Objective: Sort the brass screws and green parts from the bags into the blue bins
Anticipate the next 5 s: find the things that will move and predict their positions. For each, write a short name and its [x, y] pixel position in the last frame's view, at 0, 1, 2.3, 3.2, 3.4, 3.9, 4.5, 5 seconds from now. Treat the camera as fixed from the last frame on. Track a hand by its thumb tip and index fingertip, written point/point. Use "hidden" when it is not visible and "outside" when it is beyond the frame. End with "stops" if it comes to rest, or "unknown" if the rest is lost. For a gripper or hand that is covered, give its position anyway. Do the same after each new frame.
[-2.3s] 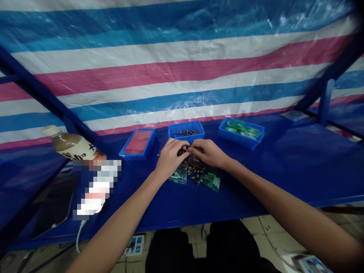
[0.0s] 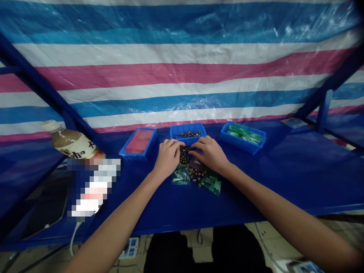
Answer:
left hand: [179, 148]/[186, 147] [188, 147]/[186, 153] [180, 146]/[181, 138] [182, 147]/[184, 146] [183, 148]/[184, 148] [189, 149]/[192, 148] [190, 151]/[186, 148] [185, 148]/[185, 144]
right hand: [191, 152]/[192, 150] [190, 149]/[191, 151] [187, 161]/[191, 159] [189, 161]/[189, 161] [191, 158]/[189, 159] [192, 151]/[190, 150] [196, 147]/[190, 147] [202, 136]/[200, 138]

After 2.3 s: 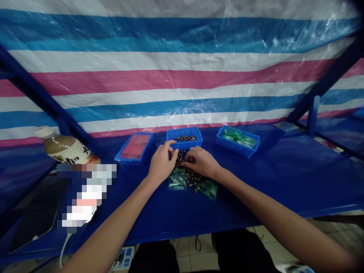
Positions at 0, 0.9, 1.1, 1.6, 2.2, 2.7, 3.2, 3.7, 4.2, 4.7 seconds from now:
left hand: [176, 150]/[177, 142] [178, 151]/[180, 149] [179, 151]/[180, 152] [185, 153]/[188, 151] [185, 155]/[182, 152] [181, 152]/[181, 147] [182, 157]/[182, 158] [185, 160]/[183, 159] [186, 157]/[183, 157] [185, 153]/[184, 152]
right hand: [183, 165]/[187, 163] [185, 165]/[185, 165] [187, 161]/[185, 162] [188, 155]/[186, 154] [192, 151]/[186, 151] [197, 140]/[196, 141] [195, 146]/[192, 140] [201, 145]/[192, 142] [199, 145]/[193, 143] [198, 145]/[194, 139]

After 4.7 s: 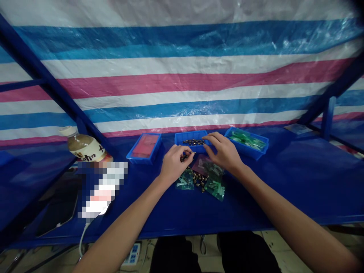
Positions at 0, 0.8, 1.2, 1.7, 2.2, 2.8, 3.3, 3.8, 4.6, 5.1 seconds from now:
small brass screw: [193, 153] [196, 155] [204, 143] hidden hidden hidden hidden hidden hidden hidden
left hand: [193, 154]/[192, 153] [196, 158]/[195, 156] [189, 152]/[190, 147] [185, 158]/[190, 157] [186, 159]/[192, 159] [192, 153]/[192, 158] [194, 155]/[195, 161] [193, 152]/[193, 150] [187, 151]/[190, 148] [186, 151]/[189, 149]
right hand: [206, 146]/[202, 140] [198, 157]/[196, 160] [207, 143]/[204, 139] [194, 161]/[197, 161] [194, 160]/[195, 160] [195, 155]/[194, 154] [197, 156]/[195, 155] [196, 156]/[195, 155] [201, 148]/[199, 146] [196, 159]/[197, 159]

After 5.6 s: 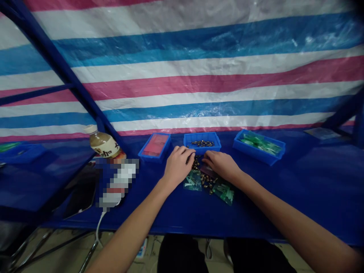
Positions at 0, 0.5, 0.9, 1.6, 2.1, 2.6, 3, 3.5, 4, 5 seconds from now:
left hand: [194, 155]/[196, 152] [121, 195]/[113, 186] [127, 193]/[118, 179] [215, 142]/[214, 154] [209, 150]/[207, 149] [199, 149]/[200, 148] [198, 149]/[198, 147] [197, 149]/[197, 148] [198, 149]/[199, 148] [207, 152]/[204, 149]
right hand: [204, 160]/[207, 160] [204, 160]/[207, 160] [205, 160]/[207, 161] [215, 149]/[212, 147] [210, 155]/[210, 147] [210, 158]/[208, 159] [203, 161]/[200, 159] [205, 162]/[203, 162] [203, 165]/[200, 162] [211, 153]/[206, 148]

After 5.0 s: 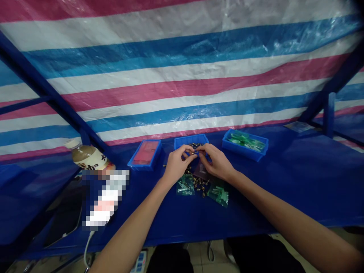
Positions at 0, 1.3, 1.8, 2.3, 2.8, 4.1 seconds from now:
small green plastic bag of parts: hidden [216, 177] [216, 177] [216, 177] [216, 177] [215, 167]
left hand: [197, 155]/[194, 152] [194, 165]/[190, 167] [194, 154]/[195, 152] [192, 154]/[194, 147] [192, 158]/[186, 160] [190, 148]/[190, 154]
right hand: [201, 155]/[196, 151] [205, 149]/[200, 147] [199, 158]/[195, 153] [205, 147]/[203, 144] [201, 164]/[208, 163] [208, 156]/[216, 157]

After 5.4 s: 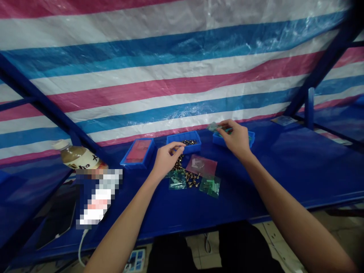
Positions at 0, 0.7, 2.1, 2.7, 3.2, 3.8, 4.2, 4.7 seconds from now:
small green plastic bag of parts: [216, 128] [223, 133] [221, 133] [222, 132] [220, 133] [220, 133] [220, 134] hidden
left hand: [184, 148]/[185, 147] [186, 150]/[188, 151] [186, 149]/[188, 151] [185, 151]/[188, 153] [186, 152]/[189, 154] [187, 153]/[190, 155] [181, 149]/[183, 149] [184, 162]/[174, 164]
right hand: [218, 129]/[217, 126] [227, 127]/[219, 127] [224, 127]/[217, 126] [225, 128]/[222, 125] [222, 128]/[218, 131] [221, 131]/[219, 136] [223, 130]/[217, 133] [222, 133]/[216, 134]

